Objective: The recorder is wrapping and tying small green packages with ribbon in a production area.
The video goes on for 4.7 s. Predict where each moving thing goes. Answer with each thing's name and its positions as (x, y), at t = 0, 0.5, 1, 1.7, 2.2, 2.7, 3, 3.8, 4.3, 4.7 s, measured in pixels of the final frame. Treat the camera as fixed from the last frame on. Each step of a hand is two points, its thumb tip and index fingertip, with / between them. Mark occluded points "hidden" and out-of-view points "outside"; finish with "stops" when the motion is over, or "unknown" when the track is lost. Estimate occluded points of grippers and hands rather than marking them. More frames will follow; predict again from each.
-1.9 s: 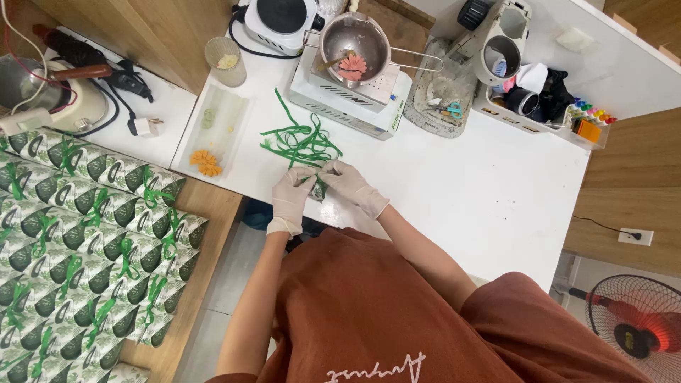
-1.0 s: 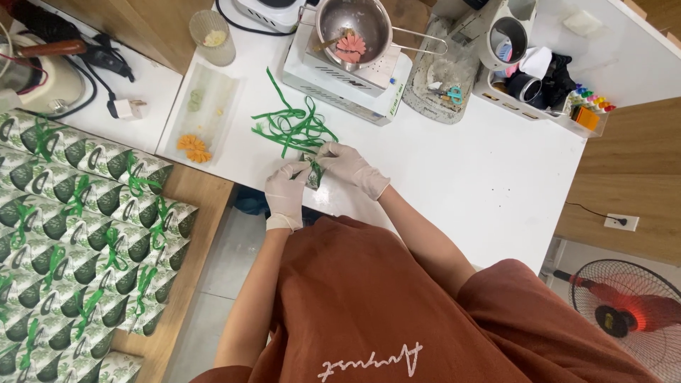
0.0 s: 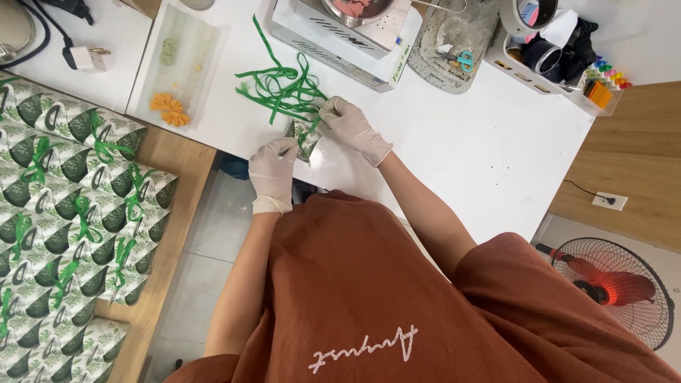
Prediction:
green and white patterned package with ribbon bow: (303, 141) (300, 138) (293, 135) (205, 247) (113, 328) (92, 331) stops
green and white patterned package: hidden hidden hidden (87, 298) (87, 298) (87, 298) (87, 298) (148, 287) (213, 258) (242, 243)
left hand: (296, 147)/(292, 143) (293, 153)/(289, 149) (303, 151)/(269, 129) (227, 259)/(176, 259) (137, 329)/(85, 339) (119, 331)/(60, 340) (64, 352)/(13, 366) (107, 360)/(97, 358) (189, 294)/(183, 292) (227, 266)/(221, 264)
right hand: (322, 112)/(325, 119) (317, 107)/(321, 111) (320, 113)/(317, 115) (262, 144)/(259, 145) (207, 240)/(208, 235) (159, 290)/(162, 285) (166, 287)/(169, 283) (189, 307)/(188, 293) (280, 178)/(285, 172) (267, 113)/(262, 106)

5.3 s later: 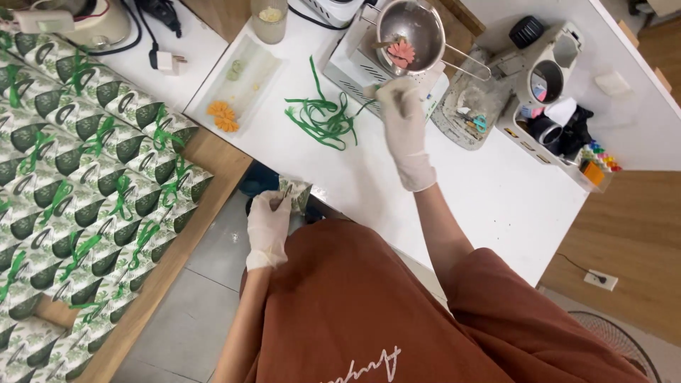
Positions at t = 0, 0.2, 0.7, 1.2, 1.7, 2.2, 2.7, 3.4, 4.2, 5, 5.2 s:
green and white patterned package: (294, 194) (301, 175) (307, 162) (309, 162) (309, 163) (312, 161) (306, 160) (309, 157) (316, 159) hidden hidden
green ribbon strand: (360, 110) (412, 115) (345, 154) (363, 177) (362, 177) (352, 175) (324, 160) (332, 152) (337, 147) (324, 142) (328, 146)
left hand: (289, 197)/(283, 197) (300, 177)/(293, 176) (312, 171)/(308, 166) (301, 165)/(301, 153) (303, 167)/(300, 153) (289, 164)/(285, 157) (279, 146)/(293, 145) (294, 132)/(295, 133) (321, 152)/(314, 151) (333, 156)/(327, 144) (332, 155)/(328, 143)
right hand: (381, 93)/(383, 91) (509, 84)/(509, 87) (351, 165)/(348, 146) (318, 164)/(316, 151) (316, 165)/(312, 153) (317, 162)/(317, 152) (359, 164)/(358, 161) (374, 150)/(378, 140) (359, 149)/(361, 137) (334, 152)/(339, 129) (334, 150)/(340, 133)

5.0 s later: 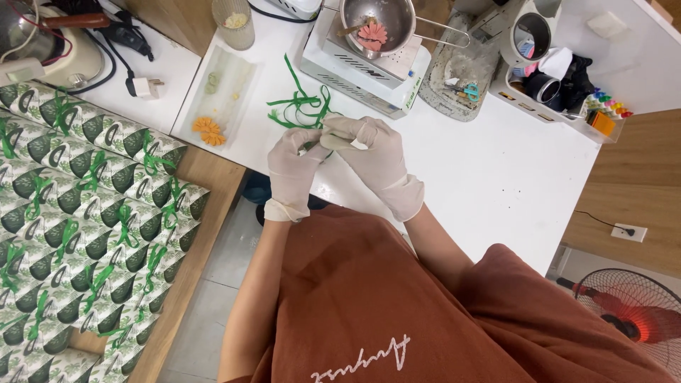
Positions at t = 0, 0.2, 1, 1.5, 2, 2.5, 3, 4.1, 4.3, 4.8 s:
green and white patterned package: hidden hidden (323, 149) (317, 151) (310, 153) (304, 155) (298, 156) (301, 144) (304, 145) (307, 143)
green ribbon strand: (317, 134) (321, 137) (316, 138) (314, 142) (314, 151) (318, 158) (294, 145) (300, 147) (306, 144) (311, 142)
left hand: (329, 146)/(321, 135) (327, 145)/(322, 134) (315, 142)/(312, 146) (307, 145)/(306, 149) (311, 163)/(310, 157) (315, 166)/(311, 163) (268, 157)/(264, 152) (265, 187)/(261, 189) (301, 202)/(298, 204) (313, 165)/(277, 147)
right hand: (327, 142)/(329, 118) (327, 141)/(330, 123) (326, 125)/(324, 130) (327, 152)/(329, 153) (320, 132)/(311, 137) (308, 144)/(300, 142) (333, 118)/(324, 119) (343, 98)/(340, 100) (318, 79)/(315, 81) (314, 105)/(315, 109)

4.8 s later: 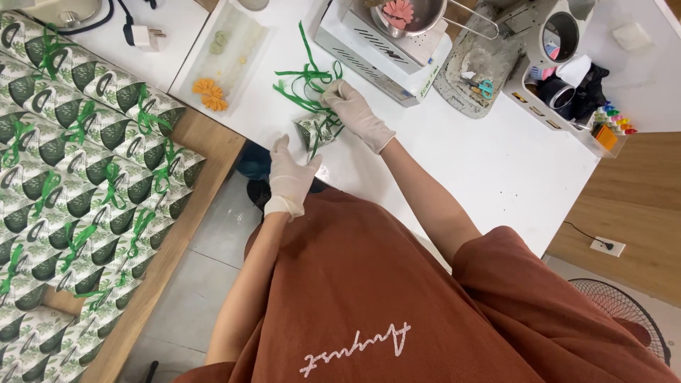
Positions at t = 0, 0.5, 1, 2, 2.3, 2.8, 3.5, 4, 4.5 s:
green and white patterned package: (315, 134) (308, 141) (303, 143) (298, 147) (296, 149) (299, 145) (310, 136) (311, 137) (304, 136)
green ribbon strand: (318, 133) (319, 141) (304, 144) (299, 153) (294, 154) (300, 151) (310, 143) (311, 149) (303, 150)
left hand: (319, 157)/(284, 135) (314, 158)/(302, 122) (301, 158)/(291, 140) (286, 150)/(279, 149) (278, 145)/(274, 146) (290, 147)/(286, 146) (303, 148)/(299, 148) (302, 150)/(297, 151) (294, 140)/(296, 140)
right hand: (325, 95)/(326, 99) (348, 121)/(351, 117) (309, 151)/(316, 135) (306, 160)/(315, 159) (311, 156)/(317, 156) (309, 156)/(314, 157) (306, 155)/(323, 138) (324, 150)/(328, 147) (323, 136)/(324, 135)

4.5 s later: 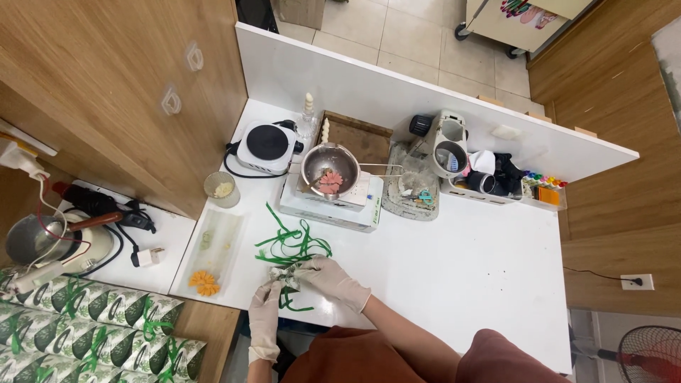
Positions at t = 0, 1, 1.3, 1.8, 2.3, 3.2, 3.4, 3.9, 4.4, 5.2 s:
green and white patterned package: (284, 279) (276, 277) (270, 274) (270, 275) (278, 276) (282, 277) (280, 275) (279, 270) (279, 279) (281, 299)
green ribbon strand: (286, 290) (272, 286) (271, 285) (276, 282) (284, 269) (274, 269) (275, 270) (279, 268) (279, 267) (273, 281)
left hand: (277, 285)/(280, 283) (259, 271)/(267, 267) (255, 268)/(261, 266) (256, 268)/(262, 267) (267, 267)/(262, 265) (272, 270)/(280, 270) (269, 268)/(276, 269) (265, 263)/(269, 260) (274, 269)/(272, 266) (267, 276)/(259, 264)
right hand: (297, 274)/(299, 272) (292, 254)/(291, 253) (277, 279)/(286, 277) (279, 277)/(284, 277) (281, 256)/(278, 249) (280, 266)/(271, 262) (277, 269)/(270, 264) (278, 260)/(279, 263) (285, 263)/(287, 261) (277, 277)/(272, 270)

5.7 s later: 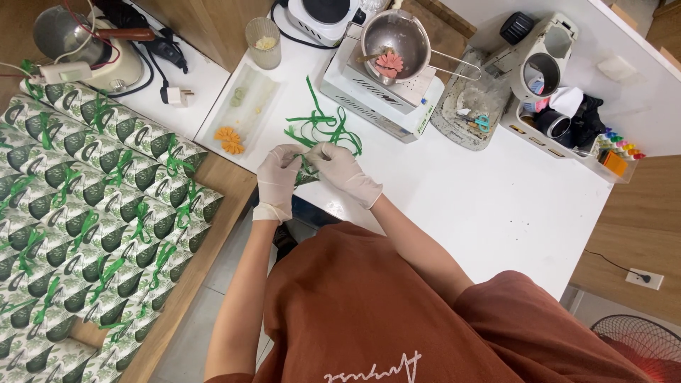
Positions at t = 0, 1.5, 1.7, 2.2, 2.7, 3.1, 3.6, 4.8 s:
green and white patterned package: (305, 173) (310, 179) (295, 206) (147, 322) (119, 335) (127, 324) (109, 314) (109, 314)
green ribbon strand: (304, 163) (312, 172) (295, 196) (148, 316) (117, 329) (123, 317) (103, 307) (103, 307)
green and white patterned package: hidden hidden outside outside outside outside outside (256, 237)
left hand: (300, 159)/(299, 149) (305, 195)/(291, 174) (296, 229)/(272, 206) (157, 340)/(105, 351) (122, 360)/(72, 365) (109, 345)/(70, 350) (48, 373)/(43, 370) (245, 248)/(241, 243)
right hand: (309, 157)/(308, 161) (339, 174)/(335, 167) (318, 185)/(313, 176) (265, 231)/(258, 224) (219, 264)/(216, 253) (215, 276)/(213, 265) (218, 284)/(216, 274) (339, 185)/(337, 182)

